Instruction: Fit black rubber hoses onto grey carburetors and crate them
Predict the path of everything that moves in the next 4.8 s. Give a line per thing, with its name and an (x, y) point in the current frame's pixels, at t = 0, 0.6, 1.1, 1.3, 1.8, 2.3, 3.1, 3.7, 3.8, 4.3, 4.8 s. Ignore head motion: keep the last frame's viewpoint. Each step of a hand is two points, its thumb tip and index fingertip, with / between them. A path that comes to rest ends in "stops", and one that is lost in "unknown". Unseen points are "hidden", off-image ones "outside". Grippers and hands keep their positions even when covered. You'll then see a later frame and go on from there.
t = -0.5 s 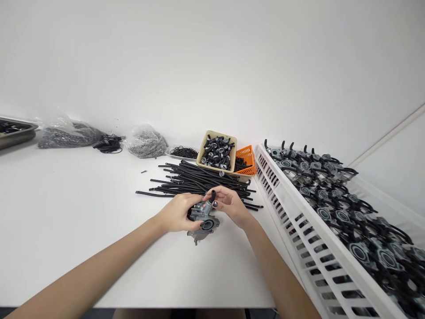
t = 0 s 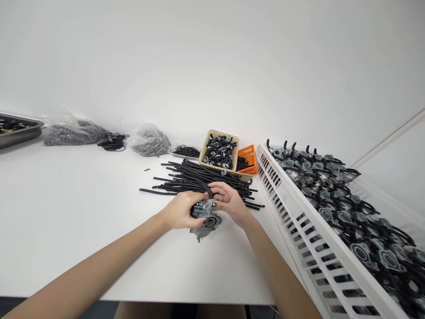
cap with short curved black rubber tube: (209, 191) (215, 192) (218, 193) (219, 194) (215, 195) (218, 195) (215, 192) stops

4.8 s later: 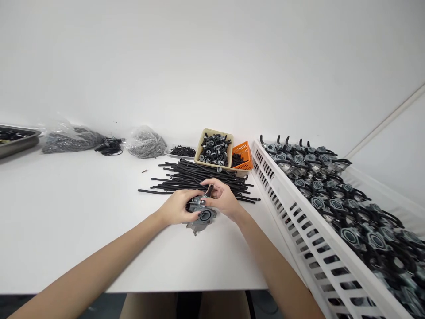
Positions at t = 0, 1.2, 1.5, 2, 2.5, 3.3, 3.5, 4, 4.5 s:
left hand: (200, 211)/(204, 200) (200, 214)/(203, 203) (200, 212)/(201, 204) (200, 212)/(202, 203) (199, 212)/(204, 199) (199, 212)/(199, 205) stops
right hand: (202, 203)/(202, 184) (204, 205)/(203, 181) (206, 201)/(202, 181) (204, 203)/(203, 183) (202, 206)/(206, 185) (205, 204)/(208, 186) (205, 204)/(209, 187) (206, 196)/(205, 192) (209, 193)/(205, 196)

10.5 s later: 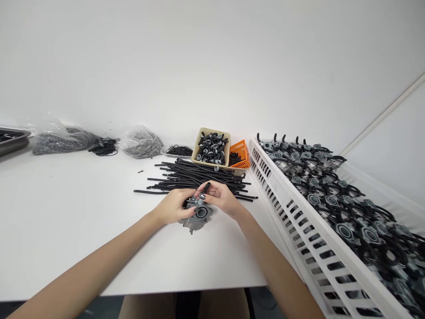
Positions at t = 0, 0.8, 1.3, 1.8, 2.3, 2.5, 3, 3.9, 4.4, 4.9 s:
grey metal carburetor: (197, 213) (197, 212) (198, 213) (197, 214) (197, 213) (197, 213) (199, 210) (167, 170) (162, 166) (174, 176)
cap with short curved black rubber tube: (206, 188) (206, 187) (206, 188) (206, 190) (207, 189) (206, 189) (209, 184) (159, 143) (149, 138) (171, 150)
long black rubber hose: hidden hidden hidden hidden hidden hidden hidden (214, 199) (219, 184) (257, 171)
left hand: (197, 206)/(195, 204) (196, 206)/(194, 205) (198, 206)/(196, 204) (197, 208)/(196, 205) (196, 208)/(200, 200) (198, 208)/(202, 187) (197, 197)/(208, 187) (160, 161)/(169, 161) (153, 157)/(161, 156) (171, 167)/(172, 162)
right hand: (201, 198)/(199, 192) (201, 198)/(199, 192) (201, 198)/(200, 191) (200, 201)/(202, 190) (205, 195)/(201, 190) (200, 204)/(199, 194) (203, 194)/(203, 187) (206, 202)/(203, 202) (220, 183)/(215, 184) (260, 166)/(263, 164)

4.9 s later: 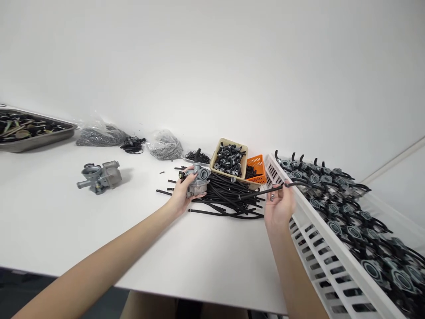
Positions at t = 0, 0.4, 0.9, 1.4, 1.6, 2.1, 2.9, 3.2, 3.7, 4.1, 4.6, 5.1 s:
grey metal carburetor: (197, 182) (201, 185) (202, 185) (201, 185) (201, 186) (202, 186) (207, 196) (207, 202) (207, 188) stops
cap with short curved black rubber tube: (198, 157) (202, 160) (204, 161) (201, 162) (201, 164) (200, 163) (214, 168) (215, 175) (213, 165) (212, 166) (213, 165) (216, 167)
long black rubber hose: (278, 188) (248, 191) (240, 195) (241, 199) (247, 202) (244, 201) (211, 211) (210, 217) (215, 205) (212, 201) (216, 196) (213, 198)
left hand: (197, 173)/(196, 167) (202, 177)/(199, 171) (204, 179)/(200, 171) (204, 179)/(198, 171) (202, 180)/(196, 171) (203, 180)/(198, 174) (197, 176)/(212, 182) (202, 179)/(215, 191) (207, 182)/(204, 172) (206, 182)/(199, 168) (209, 182)/(201, 170) (210, 183)/(202, 169)
right hand: (282, 184)/(284, 182) (234, 189)/(236, 186) (222, 194)/(222, 200) (219, 197)/(223, 204) (216, 199)/(221, 206) (218, 196)/(216, 200) (216, 206)/(221, 189) (214, 216)/(220, 182) (226, 192)/(229, 187) (215, 205)/(213, 203) (218, 199)/(218, 199) (217, 203)/(217, 198)

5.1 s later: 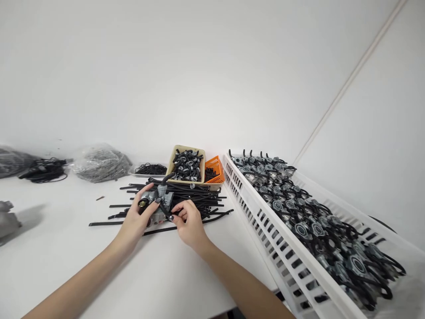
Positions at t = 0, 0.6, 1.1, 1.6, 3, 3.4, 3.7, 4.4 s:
grey metal carburetor: (157, 203) (161, 202) (201, 222) (317, 202) (274, 196) hidden hidden hidden
cap with short curved black rubber tube: (167, 178) (167, 177) (208, 199) hidden hidden hidden hidden hidden
long black rubber hose: (167, 214) (172, 209) (215, 230) (337, 211) hidden hidden hidden hidden
left hand: (160, 198)/(151, 184) (159, 197)/(153, 184) (152, 199)/(161, 183) (164, 210)/(172, 199) (173, 234)/(182, 229) (169, 231)/(176, 231) (166, 228)/(171, 230) (91, 248)/(82, 265)
right hand: (173, 217)/(172, 212) (166, 218)/(174, 192) (204, 243)/(214, 220) (313, 216)/(312, 186) (268, 205)/(262, 185) (199, 219)/(193, 213) (202, 188)/(201, 189) (200, 190)/(200, 189)

